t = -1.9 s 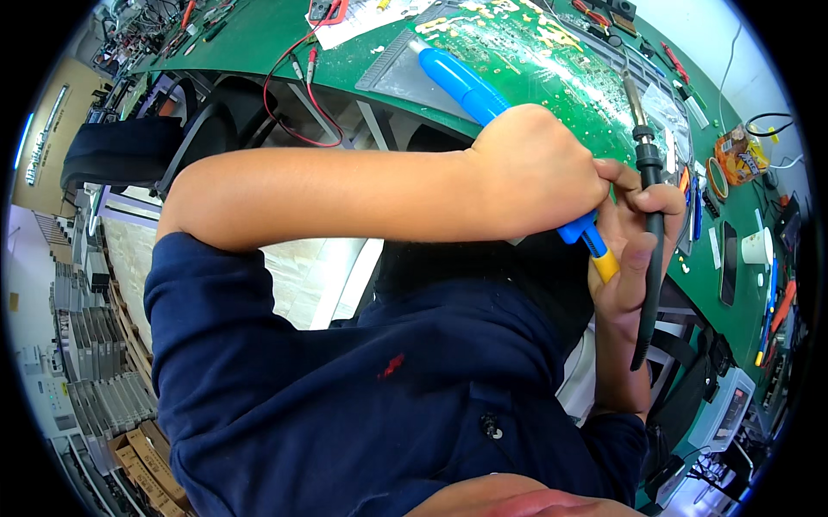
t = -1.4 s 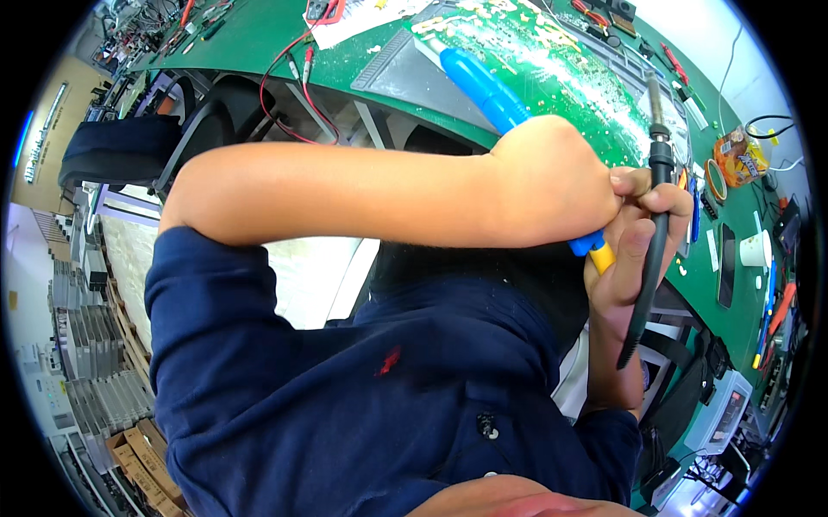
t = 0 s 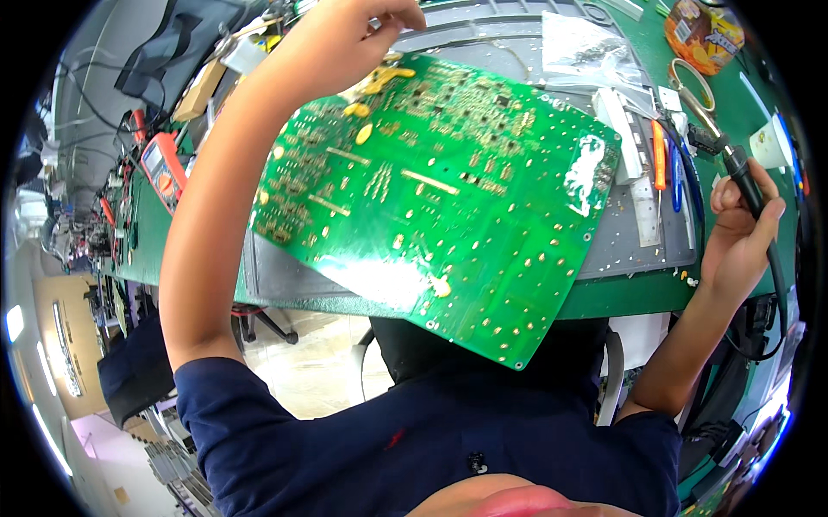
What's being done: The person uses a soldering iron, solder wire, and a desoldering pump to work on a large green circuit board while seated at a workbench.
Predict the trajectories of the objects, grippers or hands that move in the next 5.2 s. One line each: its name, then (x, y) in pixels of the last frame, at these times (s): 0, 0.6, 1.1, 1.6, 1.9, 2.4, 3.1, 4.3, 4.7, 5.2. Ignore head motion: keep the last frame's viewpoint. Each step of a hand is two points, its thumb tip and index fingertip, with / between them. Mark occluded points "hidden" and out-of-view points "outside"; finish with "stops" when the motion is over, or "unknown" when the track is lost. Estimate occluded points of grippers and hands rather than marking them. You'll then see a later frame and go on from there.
blue desoldering pump: (246, 168) (316, 94) stops
soldering iron: (736, 163) (736, 175) (715, 210) (714, 219) (716, 216) (715, 217) (714, 217) (705, 220) stops
solder wire: hidden (431, 34) (555, 102) (582, 109) (576, 125) (572, 136) (569, 138) (575, 140) (571, 144) (578, 136)
left hand: (401, 28)/(403, 27) (427, 18)/(414, 27) (538, 98)/(538, 94) (564, 109)/(572, 109) (552, 113)/(570, 105) (546, 126)/(565, 115) (545, 129)/(564, 116) (548, 131)/(563, 119) (542, 134)/(558, 125) (558, 131)/(570, 121)
right hand: (777, 204)/(745, 155) (776, 235)/(747, 170) (753, 223)/(726, 192) (756, 240)/(729, 210) (757, 234)/(732, 206) (752, 244)/(732, 211) (752, 255)/(731, 207) (745, 247)/(725, 219) (741, 244)/(724, 219) (736, 238)/(723, 219)

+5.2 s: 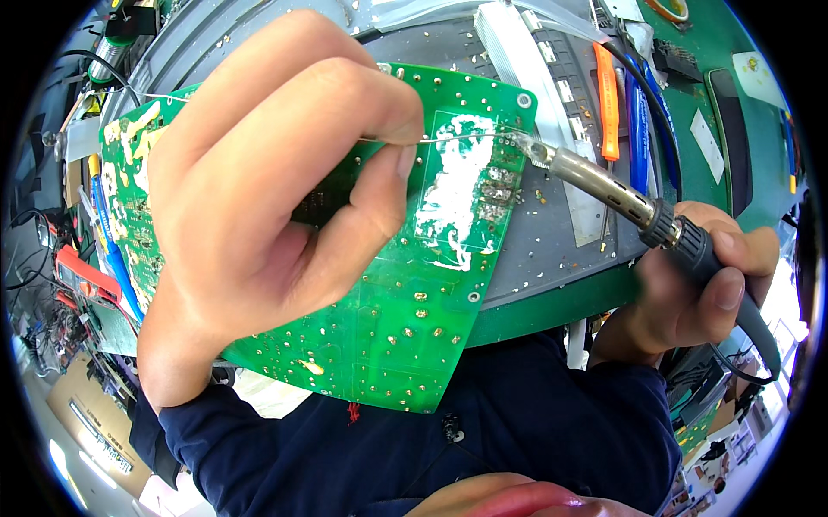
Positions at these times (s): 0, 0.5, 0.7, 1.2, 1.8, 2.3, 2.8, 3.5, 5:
soldering iron: (684, 240) (684, 243) (684, 240) (682, 233) (685, 222) (695, 210) (687, 185) (674, 166) (658, 149)
solder wire: (426, 141) (435, 143) (434, 139) (428, 129) (434, 135) (414, 135) (392, 111) hidden hidden
left hand: (385, 141)/(399, 119) (403, 137)/(413, 117) (406, 136)/(414, 110) (401, 134)/(411, 113) (407, 132)/(420, 109) (394, 129)/(395, 106) (362, 113)/(380, 45) (100, 305)/(60, 275) unknown
right hand: (730, 304)/(717, 246) (734, 306)/(725, 228) (741, 284)/(721, 231) (742, 287)/(720, 213) (740, 259)/(714, 215) (746, 249)/(721, 214) (733, 197)/(711, 187) (723, 170)/(698, 178) (701, 146)/(676, 161)

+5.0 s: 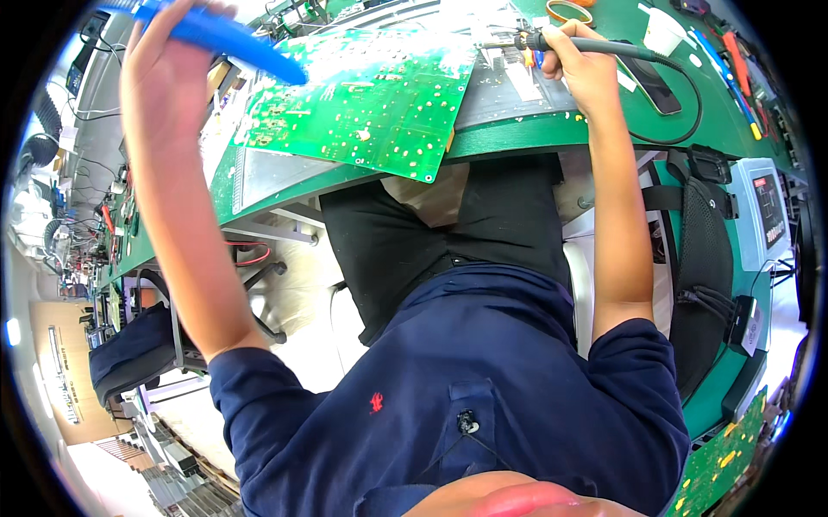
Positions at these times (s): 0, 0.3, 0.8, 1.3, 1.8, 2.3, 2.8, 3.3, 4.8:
blue desoldering pump: (194, 26) outside outside (417, 6) (411, 14) (406, 19) (419, 23) (438, 26) (352, 53)
left hand: (172, 7)/outside outside outside outside outside outside outside outside (330, 57)/(325, 42)

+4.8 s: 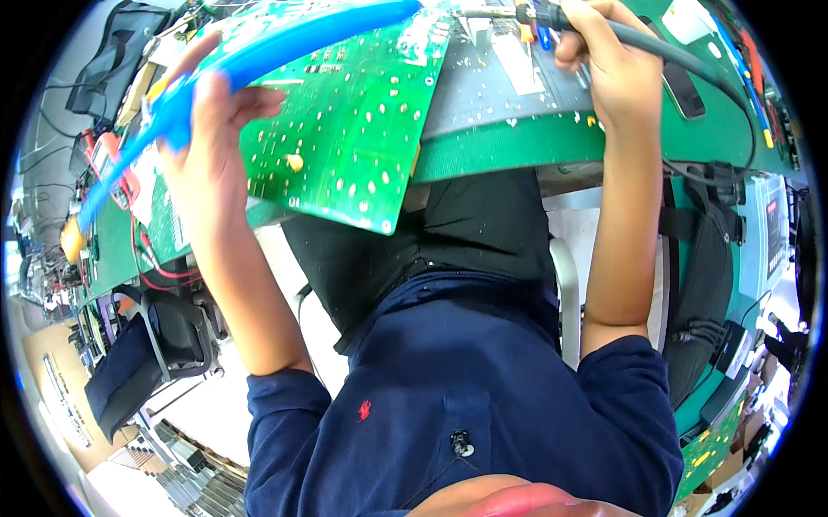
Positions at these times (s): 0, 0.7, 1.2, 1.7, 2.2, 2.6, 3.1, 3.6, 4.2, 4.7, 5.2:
blue desoldering pump: (226, 75) (210, 118) (69, 245) (267, 150) (255, 216) (261, 199) (164, 177) (159, 171) (162, 127) stops
soldering iron: (546, 16) (615, 21) outside outside (244, 197) (238, 177) outside outside outside (593, 27) (567, 44)
solder wire: hidden (350, 18) (350, 18) hidden hidden hidden hidden hidden hidden (414, 21) (420, 30)
left hand: (213, 73)/(216, 42) (144, 181)/(165, 126) unknown
right hand: outside/(574, 19) (663, 25)/(623, 8) (682, 24)/outside unknown

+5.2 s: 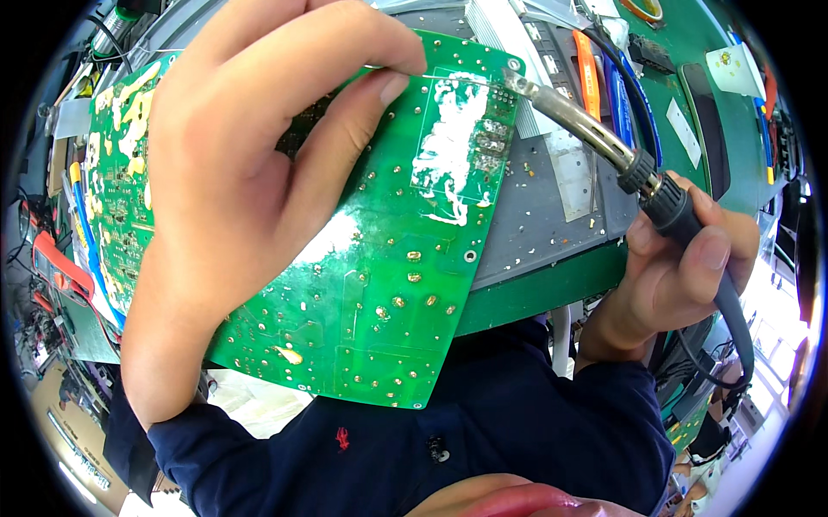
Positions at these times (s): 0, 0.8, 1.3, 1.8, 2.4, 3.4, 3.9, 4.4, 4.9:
soldering iron: (660, 196) (625, 242) (626, 240) (623, 240) stops
solder wire: (422, 76) (427, 77) (431, 77) (436, 79) (435, 79) (430, 77) (439, 73) (438, 79) (442, 79)
left hand: (386, 71)/(411, 56) (383, 81)/(406, 64) (379, 77)/(393, 62) (382, 77)/(396, 62) (389, 76)/(403, 60) (390, 74)/(408, 58) (397, 72)/(407, 60) (402, 68)/(418, 55) (400, 69)/(416, 53)
right hand: (717, 243)/(697, 191) (652, 285)/(681, 244) (653, 282)/(680, 243) (648, 285)/(677, 248) (646, 283)/(676, 247) (649, 284)/(678, 248) (646, 285)/(676, 249) (641, 285)/(676, 251) (647, 291)/(676, 250)

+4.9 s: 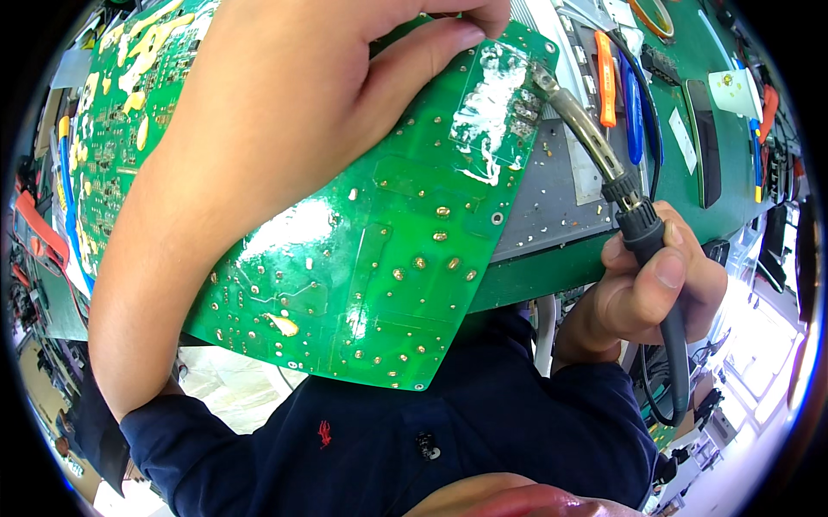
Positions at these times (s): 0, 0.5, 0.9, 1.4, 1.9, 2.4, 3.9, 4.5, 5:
blue desoldering pump: (69, 207) (69, 207) (69, 207) (69, 207) (69, 207) (80, 287) outside (607, 336) (555, 96)
soldering iron: (637, 217) (636, 216) (632, 216) (629, 203) (625, 193) (638, 191) (613, 174) (618, 169) (621, 170)
solder wire: (501, 41) (500, 41) (483, 35) (483, 36) (483, 36) hidden hidden hidden hidden
left hand: (456, 27)/(480, 14) (458, 25)/(477, 12) (447, 26)/(474, 10) (462, 21)/outside (308, 117)/outside (49, 194)/(39, 172) unknown
right hand: (665, 263)/(686, 230) (659, 269)/(683, 228) (659, 265)/(683, 229) (660, 223)/(665, 220) (656, 212)/(653, 219) (664, 196)/(649, 209) (643, 173)/(631, 201) (644, 169)/(640, 197) (640, 167)/(637, 191)

